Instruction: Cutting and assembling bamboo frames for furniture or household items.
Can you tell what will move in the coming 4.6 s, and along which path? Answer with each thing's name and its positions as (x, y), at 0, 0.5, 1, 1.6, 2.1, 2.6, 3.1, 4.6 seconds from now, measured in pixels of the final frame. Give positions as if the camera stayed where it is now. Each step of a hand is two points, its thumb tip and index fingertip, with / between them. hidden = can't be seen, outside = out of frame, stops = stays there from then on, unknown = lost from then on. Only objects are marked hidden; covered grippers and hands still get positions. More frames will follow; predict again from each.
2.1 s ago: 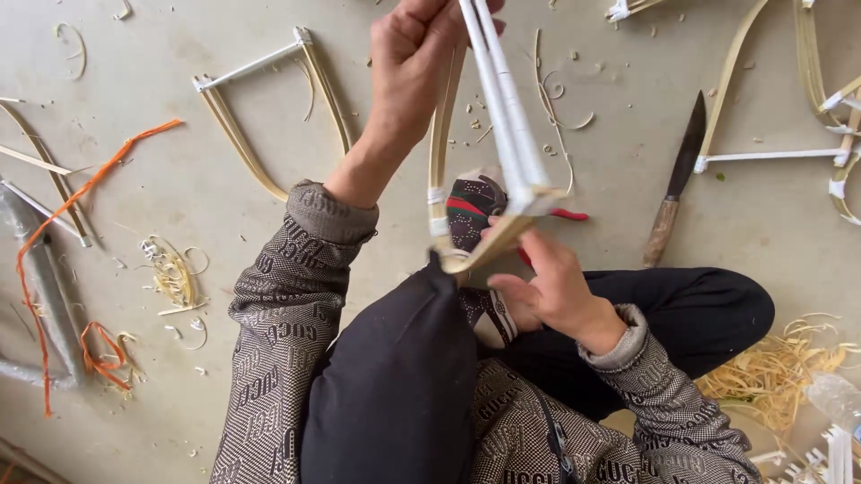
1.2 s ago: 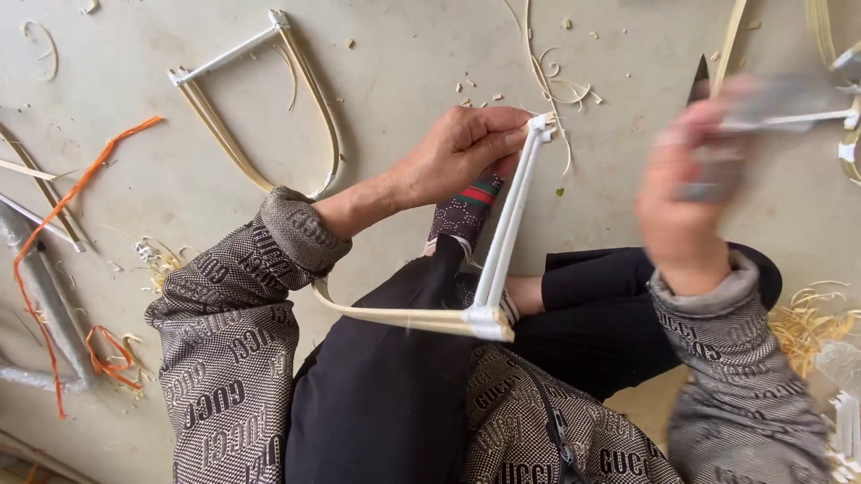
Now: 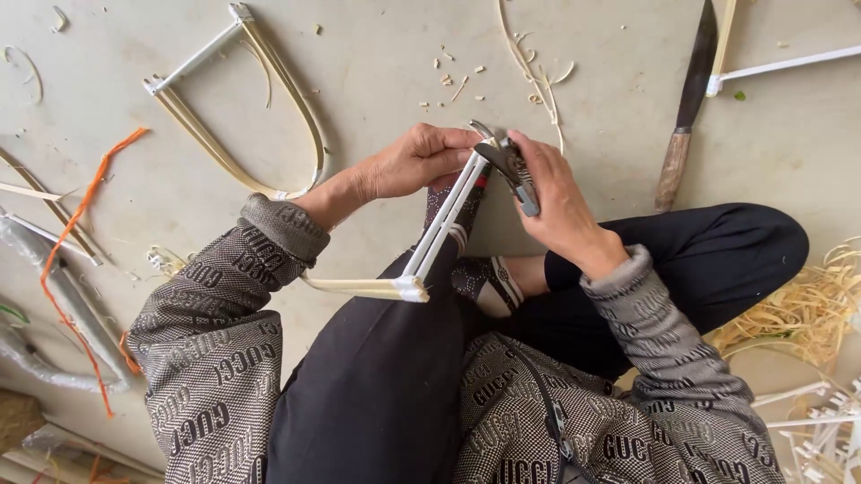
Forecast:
U-shaped bamboo frame with white crossbar: (404, 235) (418, 230) (461, 141) (461, 253) (425, 262) (340, 151) (504, 126) (809, 25)
red-handled pruning shears: (509, 164) (501, 155) (584, 129) (564, 128) (788, 148) (536, 148) (493, 222) (493, 222)
left hand: (471, 156)/(497, 149) (468, 148)/(491, 143) (381, 43)/(396, 23) (521, 168)/(553, 108) (505, 133)/(535, 108) (405, 25)/(423, 53) unknown
right hand: (520, 191)/(515, 129) (503, 165)/(515, 140) (539, 160)/(535, 126) (509, 173)/(513, 134) (678, 138)/(708, 99) (528, 186)/(560, 123) (554, 171)/(546, 129) (570, 127)/(564, 100)

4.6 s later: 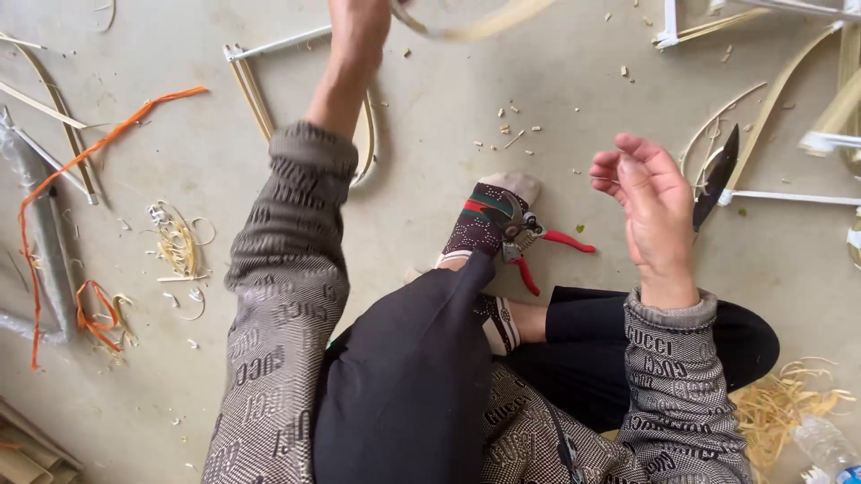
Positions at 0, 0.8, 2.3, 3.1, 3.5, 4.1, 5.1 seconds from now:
U-shaped bamboo frame with white crossbar: (464, 16) (595, 183) (471, 266) (468, 243) (466, 253) (468, 206) (530, 227)
red-handled pruning shears: (525, 231) (525, 231) (661, 196) (622, 191) (606, 191) (575, 161) (643, 164)
left hand: outside (585, 91)/(609, 60) (580, 169)/(603, 167) (559, 149)/(585, 141) (561, 157)/(592, 139) (542, 138)/(565, 131) (599, 155)/(630, 113)
right hand: (628, 160)/(625, 136) (535, 292)/(530, 277) (667, 212)/(700, 161) (607, 216)/(644, 161) (588, 215)/(632, 155) (559, 179)/(573, 167) (574, 174)/(598, 149)

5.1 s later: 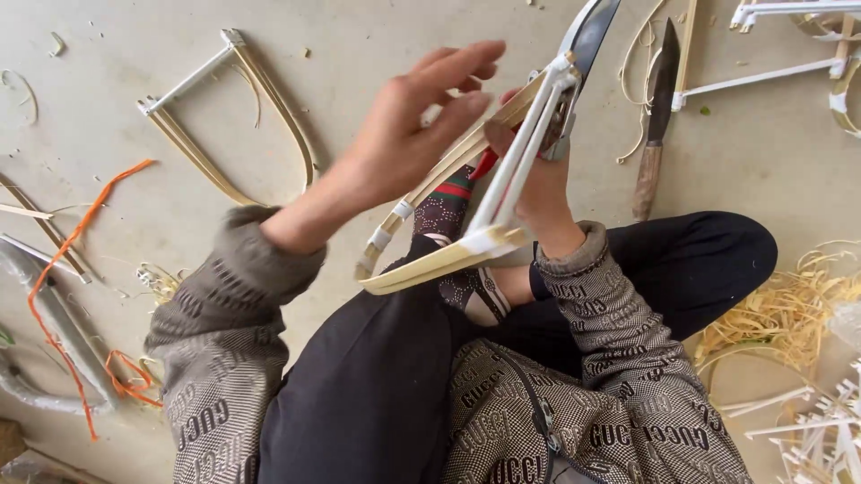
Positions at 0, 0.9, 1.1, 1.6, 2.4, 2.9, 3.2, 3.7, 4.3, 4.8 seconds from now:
U-shaped bamboo frame with white crossbar: (471, 195) (428, 233) (431, 237) (437, 248) (434, 241) (428, 244) (424, 236) (422, 221) (428, 211) (403, 105)
red-handled pruning shears: (562, 101) (718, 90) (575, 128) (595, 143) (559, 135) (548, 137) (550, 143) (533, 144) (526, 126) (518, 127)
left hand: (484, 108)/(505, 53) (496, 118)/(516, 105) (497, 122)/(517, 112) (507, 120)/(525, 113) (499, 129)/(517, 117) (491, 126)/(509, 110) (492, 123)/(508, 118) (490, 131)/(520, 115) (485, 121)/(507, 103) (417, 14)/outside
right hand: (498, 129)/(520, 95) (622, 108)/(650, 80) (587, 138)/(596, 111) (578, 157)/(561, 143) (561, 157)/(549, 148) (552, 153)/(543, 138) (547, 155)/(540, 130) (530, 166)/(545, 107) (520, 141)/(532, 125) (504, 151)/(539, 101)

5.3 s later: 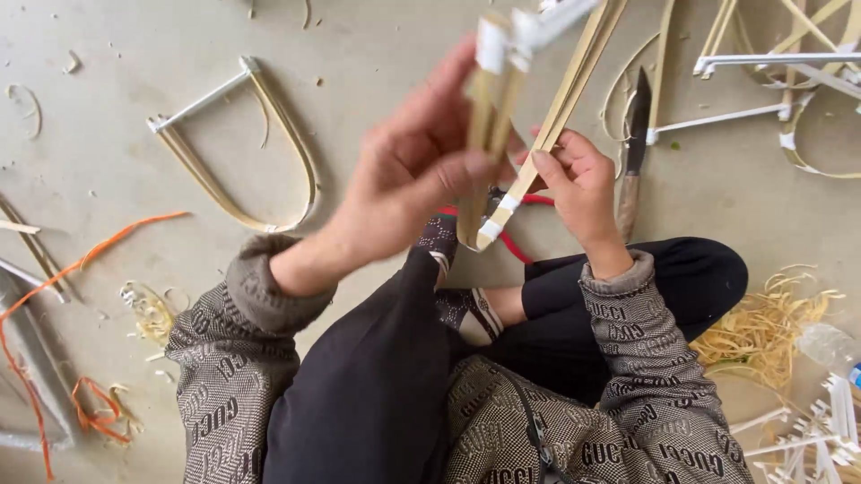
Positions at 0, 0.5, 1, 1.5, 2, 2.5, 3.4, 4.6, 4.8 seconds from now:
U-shaped bamboo frame with white crossbar: (525, 108) (552, 133) (552, 161) (472, 148) (459, 147) (466, 140) (567, 202) (567, 225) (563, 225)
wooden-handled knife: (634, 159) (634, 159) (634, 159) (634, 159) (624, 147) (619, 169) hidden (591, 244) (579, 267)
left hand: (479, 154)/(467, 41) (515, 244)/(548, 212) (475, 152)/(507, 107) (439, 112)/(447, 74) (412, 116)/(442, 108) (443, 142)/(472, 143) (472, 165)/(504, 175) (473, 175)/(501, 181) (472, 175)/(499, 179)
right hand: (539, 156)/(533, 130) (536, 169)/(531, 152) (519, 194)/(511, 170) (525, 167)/(514, 151) (617, 141)/(652, 112) (611, 162)/(677, 117) (576, 209)/(557, 208) (554, 176)/(542, 128) (533, 197)/(517, 156)

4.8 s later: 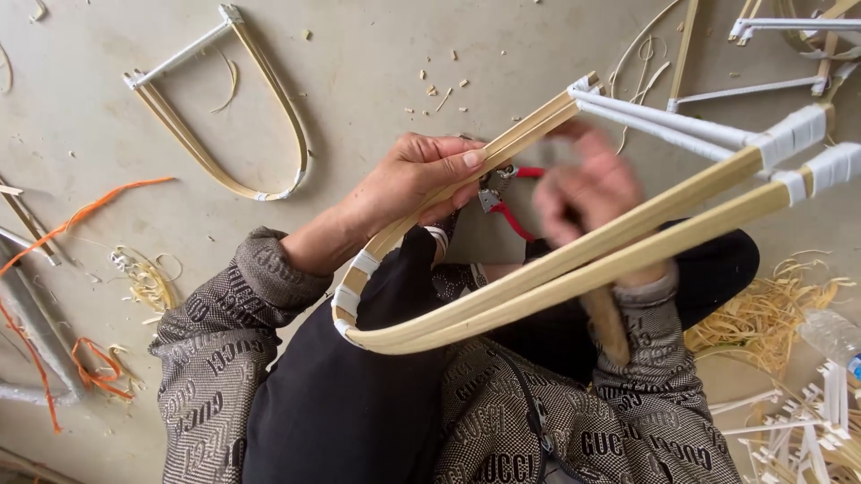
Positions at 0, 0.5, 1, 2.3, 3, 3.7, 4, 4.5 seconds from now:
U-shaped bamboo frame with white crossbar: (572, 212) (566, 215) (554, 217) (571, 178) (608, 178) (612, 183) (591, 175) (600, 159)
wooden-handled knife: (589, 262) (563, 281) (551, 284) (604, 238) (575, 250) (611, 242) (605, 231) (571, 250)
left hand: (477, 155)/(506, 160) (473, 160)/(500, 166) (472, 165)/(499, 174) (463, 168)/(494, 169) (461, 187)/(489, 187) (464, 184)/(489, 188) (458, 188)/(483, 193) (461, 167)/(484, 176)
right hand: (541, 181)/(526, 135) (531, 186)/(518, 142) (531, 192)/(521, 146) (600, 142)/(595, 99) (542, 171)/(537, 133) (585, 142)/(583, 98) (576, 143)/(568, 101) (534, 161)/(526, 121)

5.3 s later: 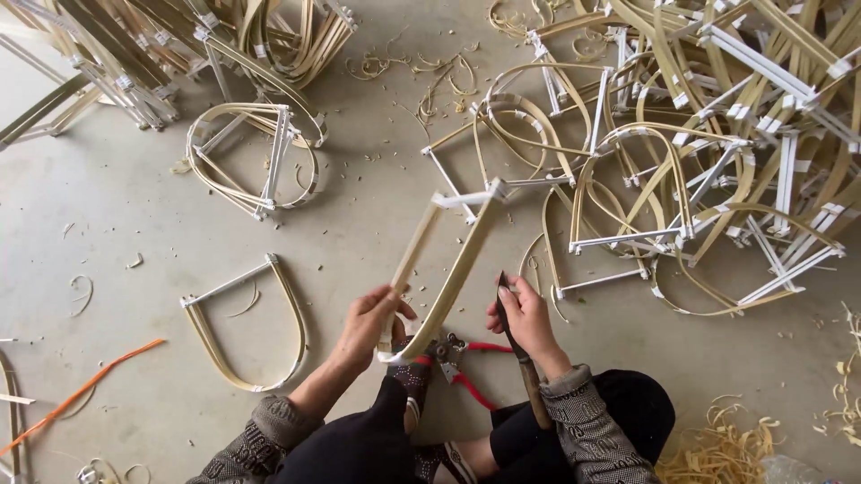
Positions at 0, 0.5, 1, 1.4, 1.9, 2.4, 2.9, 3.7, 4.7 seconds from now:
U-shaped bamboo frame with white crossbar: (441, 269) (448, 282) (632, 108) (632, 108) (632, 108) (632, 108) (632, 108) hidden hidden
U-shaped greenish bamboo frame with white crossbar: (248, 323) (248, 323) (248, 323) (254, 321) (370, 229) (517, 296) (217, 324) outside outside
wooden-handled knife: (521, 352) (509, 366) (524, 351) stops
left hand: (398, 297)/(412, 294) (382, 313)/(380, 293) (298, 360)/(257, 345) (286, 359)/(282, 351) (325, 333)/(322, 290) (455, 392)/(459, 370) (259, 433)/(246, 416) outside (370, 449)/(380, 417)
right hand: (503, 290)/(498, 278) (475, 322)/(468, 315) (555, 300)/(555, 273) (688, 409)/(690, 397) (613, 456)/(621, 445) unknown

